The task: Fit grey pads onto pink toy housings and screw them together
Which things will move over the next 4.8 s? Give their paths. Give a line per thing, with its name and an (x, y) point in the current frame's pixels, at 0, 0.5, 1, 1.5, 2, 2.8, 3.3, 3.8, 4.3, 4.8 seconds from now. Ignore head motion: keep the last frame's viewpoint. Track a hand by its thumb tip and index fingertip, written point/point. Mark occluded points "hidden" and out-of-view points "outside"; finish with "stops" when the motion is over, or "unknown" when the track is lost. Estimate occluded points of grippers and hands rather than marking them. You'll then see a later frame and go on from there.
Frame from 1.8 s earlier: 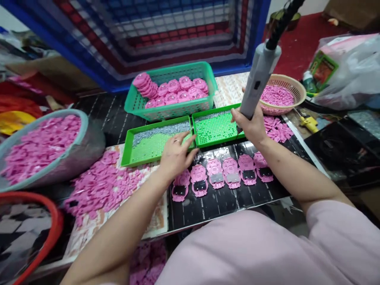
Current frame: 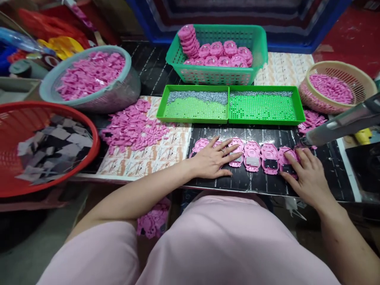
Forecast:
pink toy housing with black pad: (199, 148) (171, 163) (157, 167) stops
pink toy housing with black pad: (217, 147) (192, 159) (181, 167) stops
pink toy housing with grey pad: (236, 153) (210, 163) (216, 164) stops
pink toy housing with black pad: (287, 160) (260, 170) (254, 175) stops
pink toy housing with black pad: (301, 153) (270, 160) hidden hidden hidden hidden hidden hidden hidden hidden
left hand: (232, 175)/(241, 155) (207, 186)/(217, 167) (178, 174)/(183, 159) (158, 166)/(150, 148) (161, 163)/(160, 148) (175, 182)/(172, 165) (178, 183)/(174, 165) (189, 185)/(189, 169) stops
right hand: (281, 171)/(284, 154) (258, 179)/(260, 159) (229, 152)/(224, 141) (167, 141)/(171, 139) (168, 144)/(173, 142) (164, 155)/(170, 147) (150, 146)/(153, 146) (178, 150)/(186, 147) (182, 154)/(188, 143) (164, 143)/(164, 141)

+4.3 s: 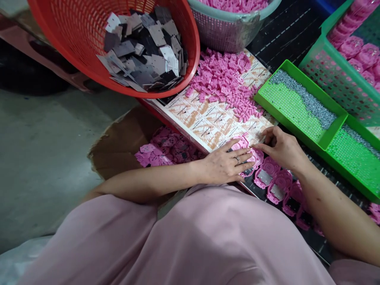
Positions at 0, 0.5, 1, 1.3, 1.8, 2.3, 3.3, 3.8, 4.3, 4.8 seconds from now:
left hand: (246, 179)/(254, 163) (246, 179)/(254, 163) (246, 180)/(254, 164) (260, 188)/(269, 174) (260, 185)/(268, 174) (259, 186)/(268, 175) (259, 184)/(268, 175) (274, 201)/(284, 189) stops
right hand: (253, 145)/(260, 137) (244, 120)/(240, 116) (270, 132)/(263, 128) (284, 141)/(284, 137) (280, 155)/(276, 153) (267, 152)/(270, 155) (267, 131)/(266, 130) (291, 164)/(289, 164) (279, 166)/(286, 159) (277, 128)/(275, 126)

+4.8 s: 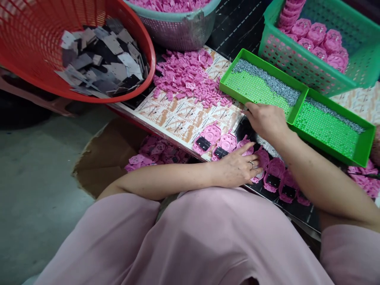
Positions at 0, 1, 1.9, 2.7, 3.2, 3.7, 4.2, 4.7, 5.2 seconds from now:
left hand: (256, 181)/(263, 169) (271, 185)/(279, 180) (222, 100)/(221, 101) (264, 132)/(264, 131) (288, 193)/(283, 192) (295, 181)/(294, 184) (305, 197)/(313, 195) (296, 205)/(307, 193) (296, 203)/(307, 192)
right hand: (247, 113)/(247, 112) (275, 152)/(274, 153) (238, 110)/(234, 111) (301, 159)/(297, 159) (284, 162)/(284, 162) (310, 165)/(306, 165) (329, 191)/(325, 184) (304, 162)/(304, 165) (297, 161)/(299, 161)

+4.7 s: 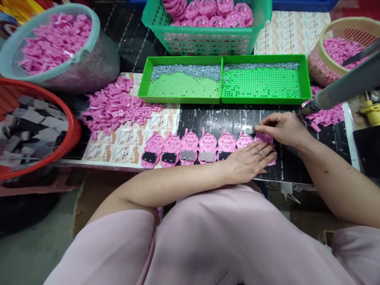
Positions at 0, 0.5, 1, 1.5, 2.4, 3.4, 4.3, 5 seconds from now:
small pink plastic clip: hidden hidden hidden hidden (293, 153) (261, 133) stops
small pink plastic clip: hidden hidden hidden hidden hidden hidden (300, 134) (290, 145)
left hand: (267, 171)/(274, 153) (266, 169)/(273, 153) (264, 166)/(273, 153) (266, 163)/(273, 153) (266, 164)/(273, 153) (265, 163)/(273, 154) (265, 168)/(275, 154) (239, 168)/(248, 155)
right hand: (253, 127)/(258, 129) (250, 129)/(254, 127) (315, 121)/(312, 114) (320, 136)/(316, 134) (294, 157)/(298, 149) (265, 137)/(262, 134) (298, 138)/(300, 125) (295, 148)/(295, 141)

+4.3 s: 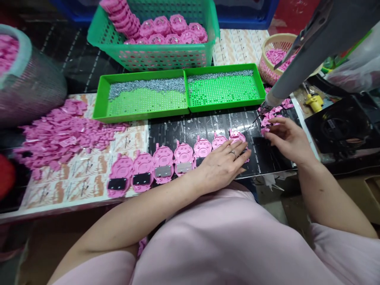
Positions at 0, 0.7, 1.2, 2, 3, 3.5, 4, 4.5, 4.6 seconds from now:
small pink plastic clip: (265, 131) (261, 142) (232, 142) (220, 139) (220, 139) (220, 139) hidden hidden hidden
small pink plastic clip: hidden hidden hidden hidden (261, 134) (246, 141) (201, 146) stops
left hand: (243, 167)/(249, 152) (219, 173)/(225, 159) (220, 167)/(228, 158) (220, 166)/(227, 157) (219, 166)/(227, 158) (206, 173)/(214, 162) (199, 173)/(207, 163) stops
right hand: (265, 134)/(264, 122) (265, 143)/(264, 137) (240, 143)/(234, 140) (239, 136)/(235, 133) (265, 139)/(263, 130) (248, 144)/(246, 139) (204, 145)/(204, 145) (207, 145)/(203, 145) (207, 146)/(204, 145)

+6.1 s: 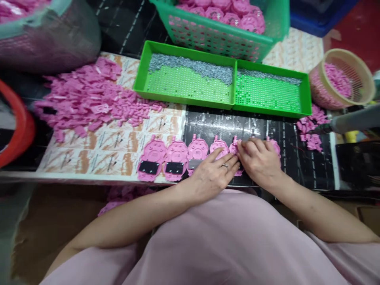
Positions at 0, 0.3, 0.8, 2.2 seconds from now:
left hand: (233, 171)/(241, 164) (235, 171)/(243, 164) (161, 150)/(173, 143) (190, 135)/(192, 150)
right hand: (242, 151)/(239, 144) (242, 150)/(241, 146) (215, 130)/(216, 126) (201, 148)/(186, 138)

